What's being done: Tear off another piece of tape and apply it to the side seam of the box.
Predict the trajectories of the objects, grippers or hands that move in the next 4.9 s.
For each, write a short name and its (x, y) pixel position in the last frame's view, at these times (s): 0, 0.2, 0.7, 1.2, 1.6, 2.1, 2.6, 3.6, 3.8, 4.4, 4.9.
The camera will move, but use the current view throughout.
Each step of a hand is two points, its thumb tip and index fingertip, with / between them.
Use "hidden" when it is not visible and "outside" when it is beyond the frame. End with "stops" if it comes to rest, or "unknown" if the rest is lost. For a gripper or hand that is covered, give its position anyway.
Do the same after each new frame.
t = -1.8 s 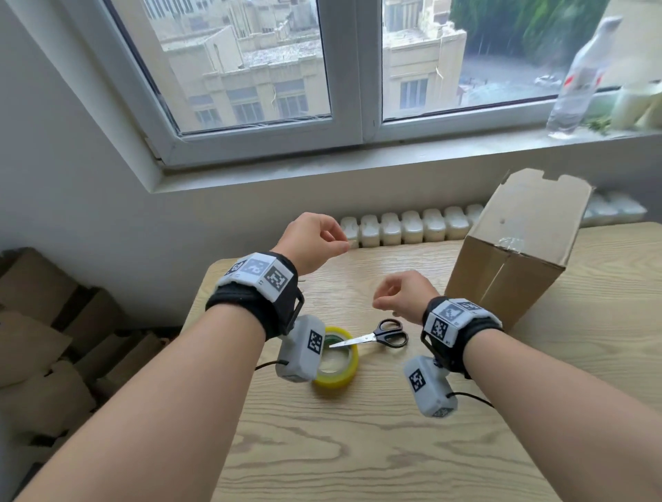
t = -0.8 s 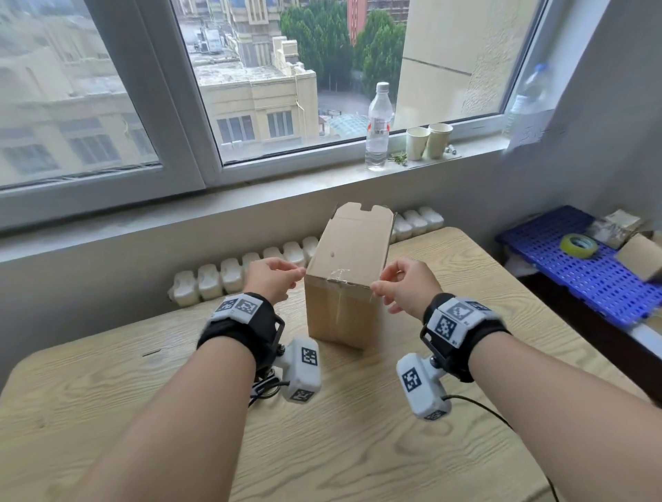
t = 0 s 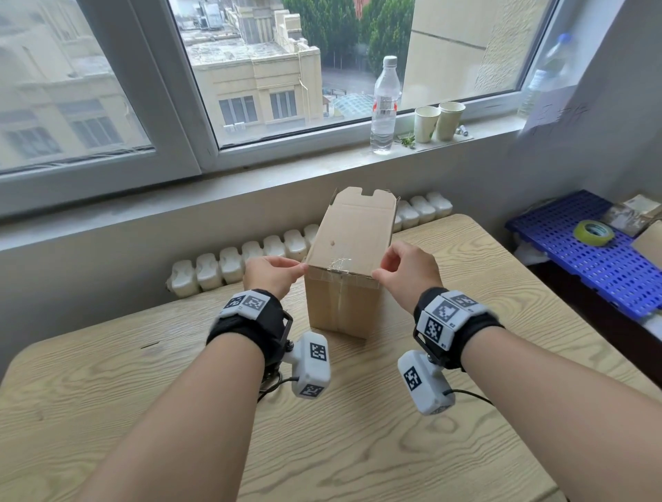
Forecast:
tall cardboard box: (350, 263) (350, 263) (354, 259) (355, 257) (355, 254) (347, 270) (350, 278) (357, 276) stops
strip of clear tape: (340, 271) (341, 271) (348, 268) (352, 267) (356, 268) (353, 287) (352, 289) (355, 286) (358, 285) (355, 284) (349, 285)
left hand: (310, 263)/(301, 265) (310, 262)/(302, 265) (318, 257)/(308, 264) (320, 259)/(306, 262) (351, 267)/(313, 233) (360, 291)/(318, 246) (317, 309)/(318, 264) (331, 292)/(320, 271) (342, 301)/(340, 267) (346, 297)/(345, 281) (316, 301)/(322, 289)
right hand: (374, 270)/(383, 269) (376, 269)/(384, 266) (382, 263)/(393, 264) (381, 260)/(402, 272) (365, 264)/(380, 264) (355, 296)/(374, 285) (375, 306)/(383, 299) (377, 285)/(385, 284) (378, 284)/(367, 252) (372, 282)/(370, 278) (378, 281)/(366, 276)

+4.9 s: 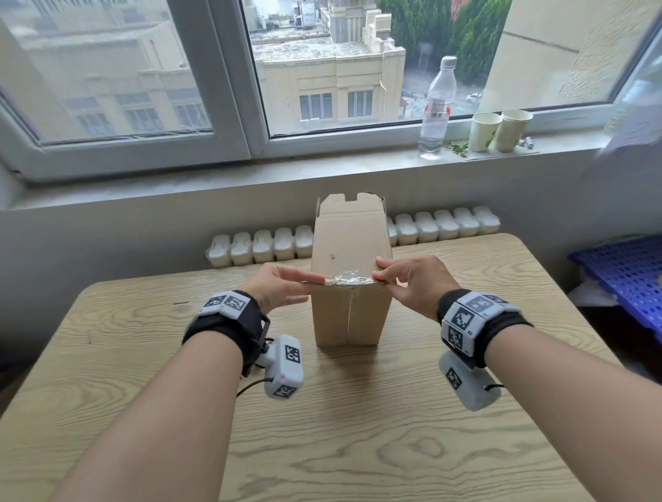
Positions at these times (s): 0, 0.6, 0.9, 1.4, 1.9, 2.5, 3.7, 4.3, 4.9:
tall cardboard box: (352, 270) (352, 270) (352, 270) (352, 270) (350, 268) (354, 270) (321, 280) (333, 268) (336, 272)
left hand: (315, 290)/(323, 280) (317, 285)/(313, 275) (316, 285)/(314, 277) (317, 285)/(313, 278) (306, 271)/(319, 278) (301, 304)/(322, 289) (274, 229)/(279, 227) (309, 275)/(284, 263) (273, 275)/(275, 271)
right hand: (381, 283)/(371, 275) (369, 285)/(380, 278) (365, 284)/(376, 276) (362, 281)/(374, 270) (335, 302)/(337, 252) (315, 284)/(362, 244) (373, 294)/(376, 303) (342, 236)/(364, 273) (356, 241)/(358, 238)

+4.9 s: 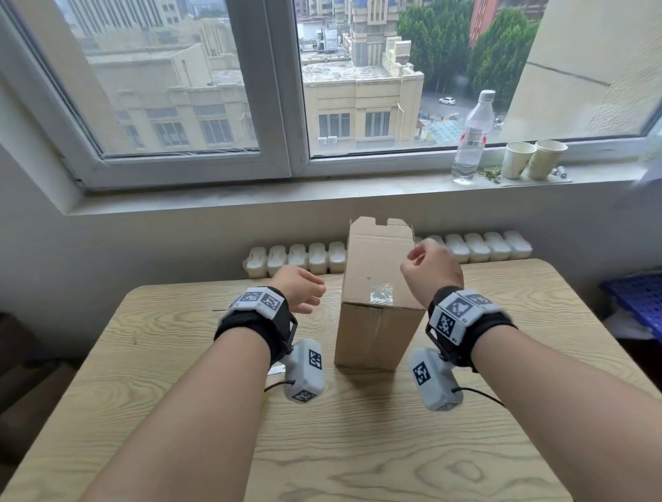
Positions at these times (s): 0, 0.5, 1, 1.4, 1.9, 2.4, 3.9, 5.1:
yellow tape roll: (229, 386) (229, 386) (229, 386) (231, 391) (229, 368) (241, 356) (326, 308) (339, 313)
left hand: (323, 288)/(324, 285) (218, 342)/(226, 337) (219, 413)/(231, 394) (228, 418)/(239, 404) (233, 357)/(222, 361) (240, 332)/(234, 336) (297, 280)/(306, 287) (330, 279)/(329, 292)
right hand: (406, 261)/(407, 258) (283, 328)/(278, 333) (280, 385)/(269, 383) (279, 388)/(270, 385) (259, 371)/(258, 343) (245, 353)/(262, 335) (338, 282)/(339, 287) (341, 290)/(347, 291)

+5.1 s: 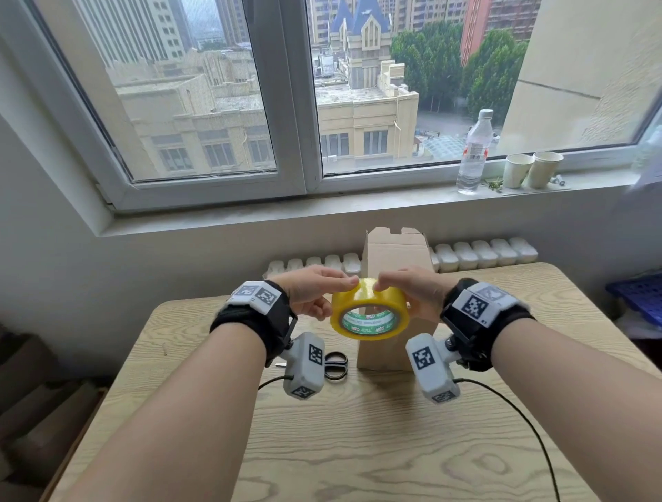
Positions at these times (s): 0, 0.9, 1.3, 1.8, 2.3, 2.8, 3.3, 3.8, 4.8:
yellow tape roll: (369, 309) (369, 313) (375, 310) (375, 317) (374, 306) (363, 310) (358, 308) (358, 301) (364, 309)
left hand: (358, 280)/(357, 292) (358, 289)/(361, 291) (346, 316)/(358, 295) (366, 318)/(375, 294) (343, 315)/(353, 297) (352, 311)/(358, 288) (349, 308)/(356, 284) (331, 311)/(338, 293) (352, 313)/(359, 288)
right hand: (369, 290)/(373, 290) (370, 298)/(371, 294) (378, 287)/(380, 292) (368, 297)/(373, 299) (381, 284)/(381, 291) (363, 289)/(367, 292) (355, 284)/(361, 292) (380, 285)/(379, 286) (353, 285)/(355, 295)

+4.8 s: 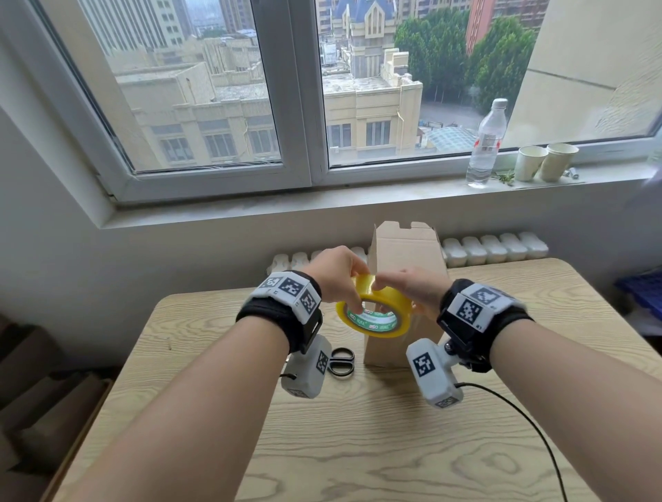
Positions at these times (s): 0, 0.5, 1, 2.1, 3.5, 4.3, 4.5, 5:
left hand: (363, 311)/(370, 285) (351, 305)/(353, 287) (353, 308)/(357, 283) (372, 303)/(375, 267) (354, 307)/(359, 280) (351, 308)/(358, 279) (351, 309)/(359, 280) (343, 303)/(352, 277)
right hand: (365, 283)/(366, 293) (372, 281)/(376, 284) (369, 281)/(373, 288) (367, 277)/(374, 287) (385, 282)/(379, 295) (385, 299)/(372, 306) (380, 281)/(374, 290) (385, 305)/(365, 304)

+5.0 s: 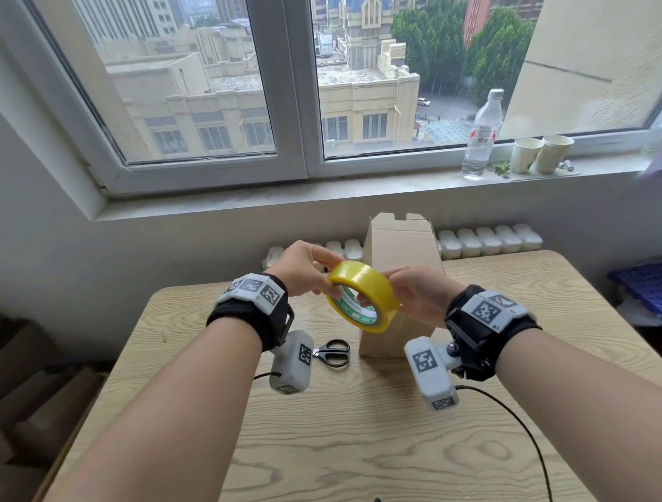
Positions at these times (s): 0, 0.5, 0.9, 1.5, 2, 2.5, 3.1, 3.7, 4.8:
yellow tape roll: (362, 296) (351, 306) (344, 307) (343, 313) (345, 311) (330, 317) (330, 337) (296, 349) (259, 354)
left hand: (338, 294)/(346, 267) (325, 275)/(330, 274) (311, 272)/(321, 274) (312, 273)/(314, 271) (323, 290)/(317, 290) (308, 267)/(306, 267) (305, 275)/(306, 278) (281, 257)/(277, 261) (266, 291)/(260, 293)
right hand: (380, 295)/(359, 295) (331, 303)/(332, 302) (321, 296)/(327, 298) (317, 300)/(323, 303) (329, 298)/(332, 297) (313, 306)/(321, 303) (307, 323)/(321, 327) (289, 337)/(294, 344) (325, 360)/(321, 355)

